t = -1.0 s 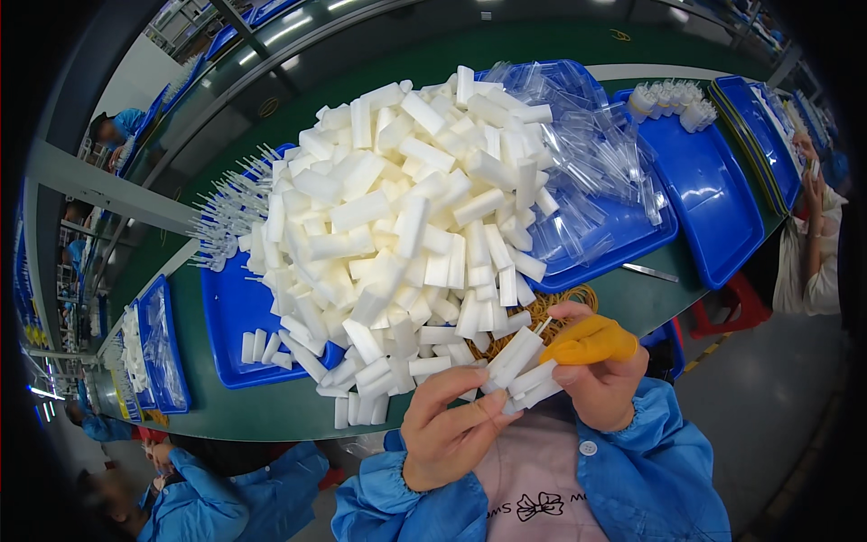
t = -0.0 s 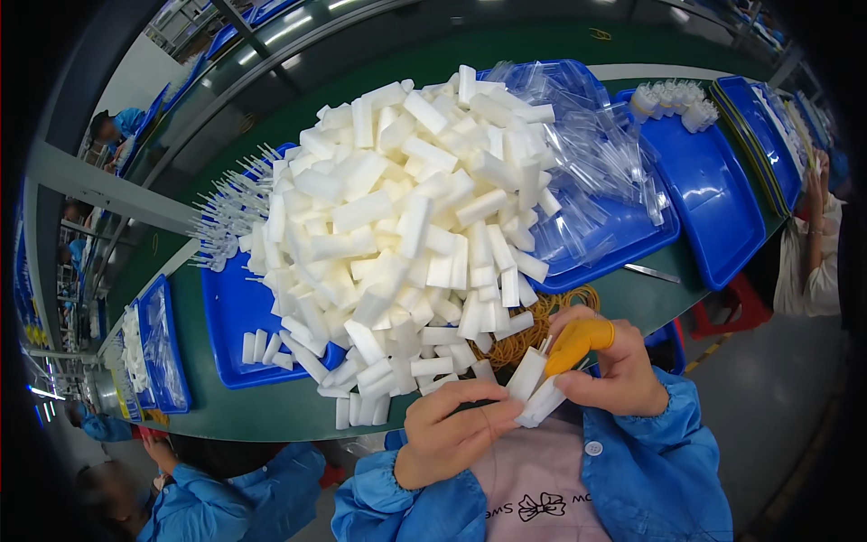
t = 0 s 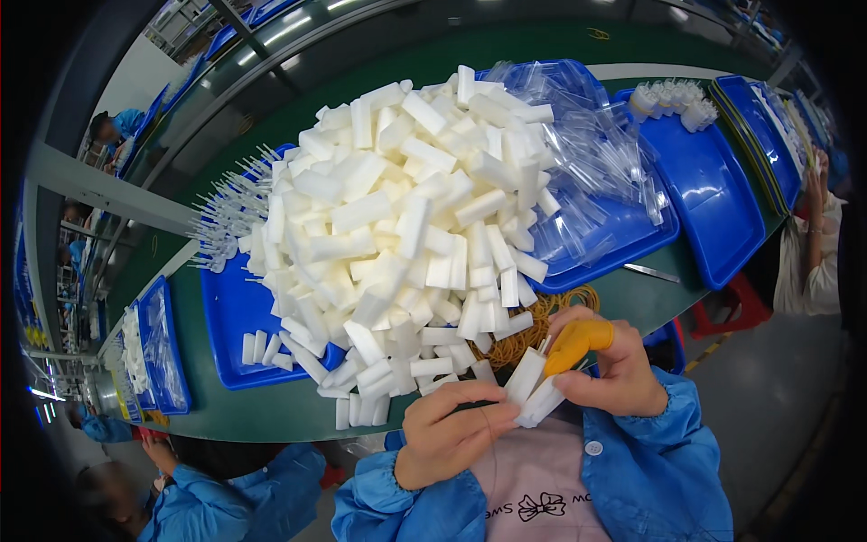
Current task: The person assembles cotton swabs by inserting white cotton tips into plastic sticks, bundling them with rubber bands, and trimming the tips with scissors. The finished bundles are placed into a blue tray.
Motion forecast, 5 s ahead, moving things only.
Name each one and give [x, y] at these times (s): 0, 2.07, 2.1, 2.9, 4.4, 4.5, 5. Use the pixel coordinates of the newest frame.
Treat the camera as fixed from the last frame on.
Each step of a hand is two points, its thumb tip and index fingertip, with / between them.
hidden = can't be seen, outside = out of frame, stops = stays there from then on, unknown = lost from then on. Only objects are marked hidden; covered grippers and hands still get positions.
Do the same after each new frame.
bundle of white cotton swabs: [535, 386] [542, 388] [543, 388] [554, 395] [528, 372] [534, 377] [533, 379]
clear plastic sleeve: hidden [603, 374] [604, 374] [608, 371] [581, 367] [581, 375] hidden
left hand: [504, 420]/[511, 403] [515, 423]/[512, 357] [515, 423]/[512, 357] [532, 433]/[541, 386] [510, 409]/[493, 359] [513, 414]/[496, 366] [516, 418]/[497, 372]
right hand: [557, 383]/[553, 365] [616, 388]/[635, 319] [614, 388]/[634, 322] [605, 390]/[621, 344] [595, 378]/[602, 343] [586, 391]/[594, 357] [575, 390]/[578, 358]

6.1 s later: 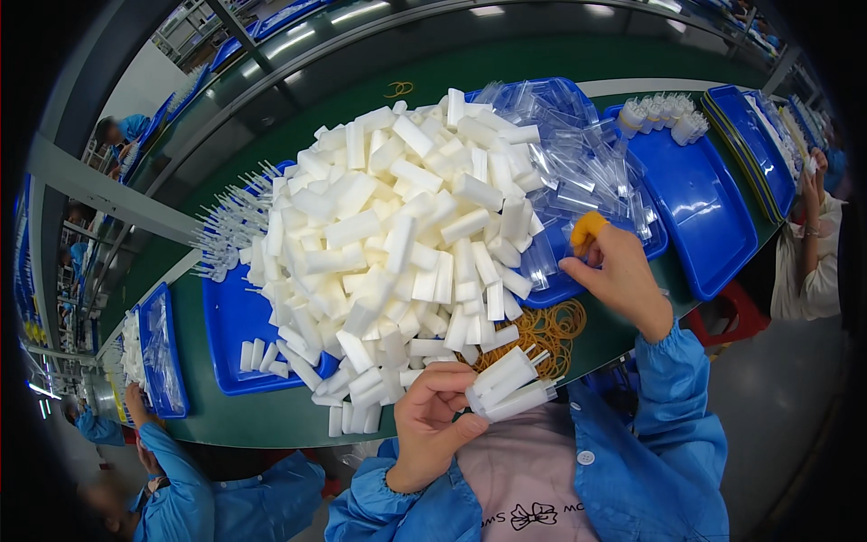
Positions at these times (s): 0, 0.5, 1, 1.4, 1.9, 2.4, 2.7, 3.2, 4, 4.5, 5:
bundle of white cotton swabs: [509, 385] [518, 386] [523, 386] [525, 384] [522, 367] [526, 378] [531, 379] [529, 375] [520, 375] [517, 376] [525, 379]
clear plastic sleeve: hidden [583, 351] [572, 355] [574, 364] [577, 351] [573, 367] hidden hidden hidden hidden hidden
left hand: [487, 422]/[470, 376] [506, 430]/[480, 389] [518, 431]/[500, 384] [513, 427]/[521, 387] [506, 409]/[489, 361] [501, 408]/[491, 365] [509, 409]/[500, 365] [510, 403]/[501, 363] [500, 412]/[485, 366] [512, 419]/[484, 383] [520, 424]/[496, 382]
right hand: [570, 271]/[575, 230] [599, 356]/[606, 293] [577, 373]/[590, 313] [580, 378]/[586, 322] [595, 353]/[595, 318] [591, 376]/[590, 344] [575, 386]/[576, 354] [566, 385]/[569, 359] [585, 257]/[595, 246] [614, 332]/[601, 312] [605, 339]/[594, 322]

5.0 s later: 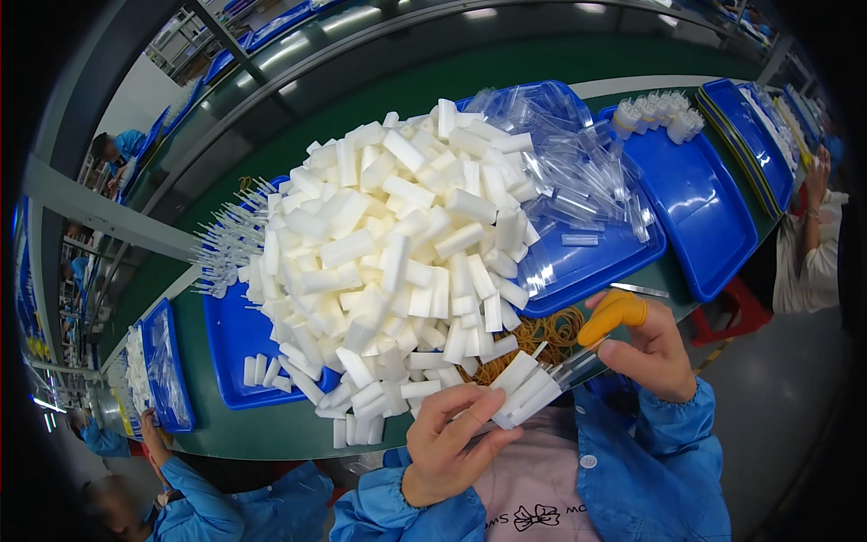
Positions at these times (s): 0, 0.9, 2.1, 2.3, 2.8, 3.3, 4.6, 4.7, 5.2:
bundle of white cotton swabs: [524, 390] [535, 395] [537, 425] [542, 424] [520, 396] [517, 391] [532, 399] [532, 398] [542, 398]
clear plastic sleeve: [580, 240] [580, 240] [580, 240] [580, 240] [579, 240] [610, 296] [575, 373] stops
left hand: [521, 434]/[495, 395] [526, 430]/[513, 387] [516, 464]/[498, 418] [518, 461]/[503, 416] [497, 429]/[485, 385] [501, 432]/[479, 388] [521, 439]/[495, 403] [522, 436]/[500, 396] [523, 436]/[535, 401]
right hand: [603, 349]/[592, 332] [596, 364]/[581, 348] [577, 436]/[590, 415] [568, 442]/[581, 424] [588, 253]/[585, 238] [626, 298]/[624, 247] [600, 338]/[578, 336] [597, 344]/[578, 339] [589, 365]/[577, 352]

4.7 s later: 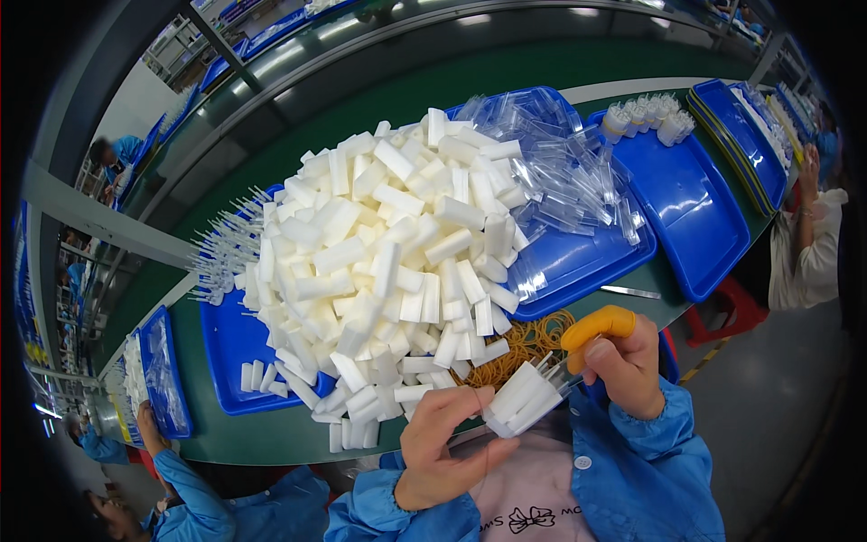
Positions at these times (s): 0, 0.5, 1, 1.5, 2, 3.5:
bundle of white cotton swabs: [523, 400] [533, 399] [533, 404] [523, 400] [509, 376] [478, 392]
clear plastic sleeve: [562, 375] [564, 378] [564, 385] [553, 380] [556, 356] hidden
left hand: [515, 437]/[492, 397] [515, 438]/[526, 402] [516, 443]/[524, 410] [510, 435]/[511, 398] [497, 418]/[479, 377] [458, 433]/[436, 383]
right hand: [586, 345]/[567, 341] [578, 366]/[566, 354] [577, 353]/[558, 361] [569, 356]/[557, 355] [571, 355]/[560, 327] [549, 300]/[539, 282]

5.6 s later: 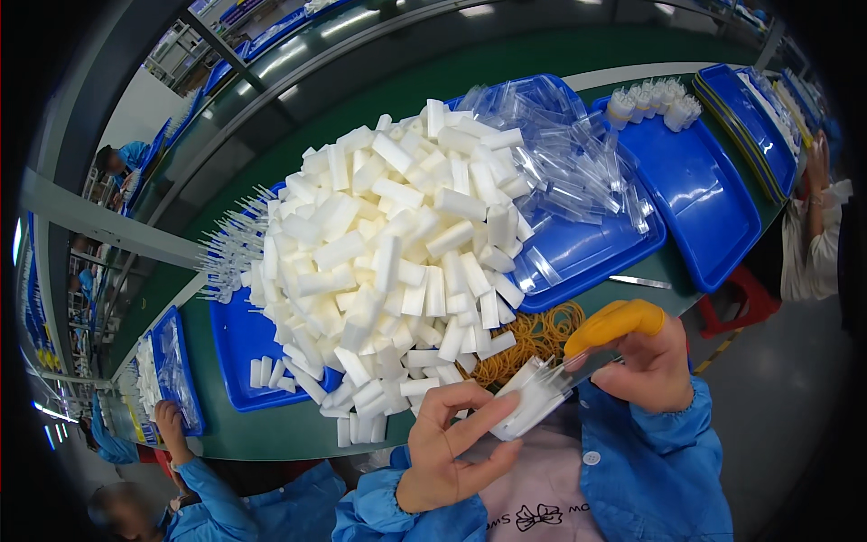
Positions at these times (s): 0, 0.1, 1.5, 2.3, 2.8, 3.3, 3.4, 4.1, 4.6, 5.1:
bundle of white cotton swabs: [528, 398] [528, 399] [493, 439] [511, 431] [516, 432] [521, 448] [532, 443] [489, 455] [454, 419] [438, 423]
yellow rubber band: hidden hidden hidden [579, 311] [575, 302] [543, 432] [545, 425] [516, 439] [475, 418] [461, 424]
left hand: [517, 442]/[511, 396] [516, 444]/[513, 400] [483, 439]/[535, 398] [542, 454]/[542, 391] [546, 460]/[546, 389] [545, 462]/[544, 413] [543, 453]/[544, 414] [521, 457]/[503, 405] [506, 427]/[459, 364] [487, 428]/[446, 378]
right hand: [595, 378]/[585, 333] [593, 380]/[581, 335] [555, 382]/[554, 354] [595, 316]/[599, 303] [596, 306]/[599, 293] [554, 442]/[555, 427] [551, 442]/[546, 431] [576, 444]/[550, 419] [558, 359]/[565, 342] [560, 317]/[563, 310]

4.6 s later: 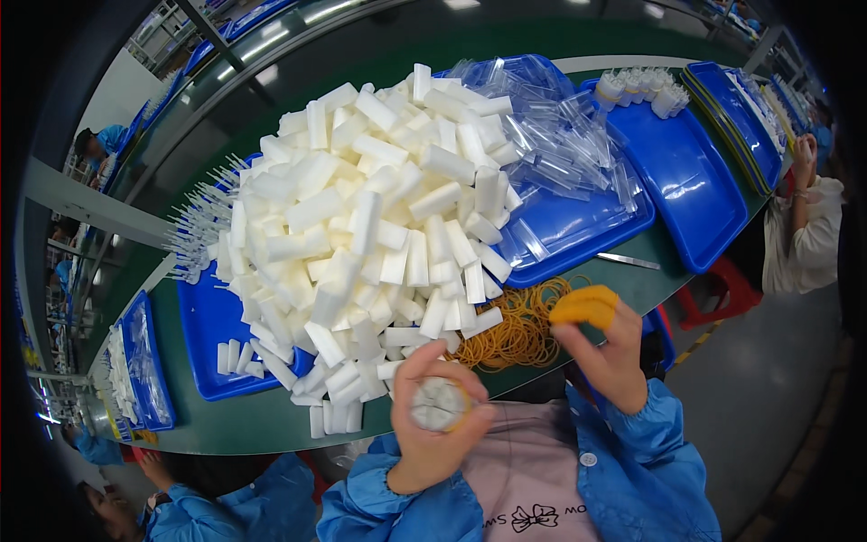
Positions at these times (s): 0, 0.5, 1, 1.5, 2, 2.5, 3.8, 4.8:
bundle of white cotton swabs: [439, 404] [421, 408] [428, 407] [453, 404] [446, 409] [492, 421] [498, 390] [480, 379]
yellow rubber band: [462, 402] [447, 410] [451, 412] [465, 416] [478, 421] [492, 425] [503, 387] [482, 376]
broken yellow rubber band: hidden hidden [593, 278] outside [496, 29] [496, 29] hidden hidden
left hand: [496, 412]/[443, 342] [475, 414]/[429, 357] [479, 421]/[450, 364] [459, 428]/[469, 354] [469, 445]/[467, 364] [472, 428]/[502, 369] [491, 383]/[522, 362] [459, 385]/[507, 353]
right hand: [549, 338]/[557, 319] [547, 295]/[550, 288] [622, 279]/[626, 267] outside [527, 456]/[490, 407] [511, 446]/[495, 381] [500, 429]/[497, 356] [637, 269]/[647, 260]

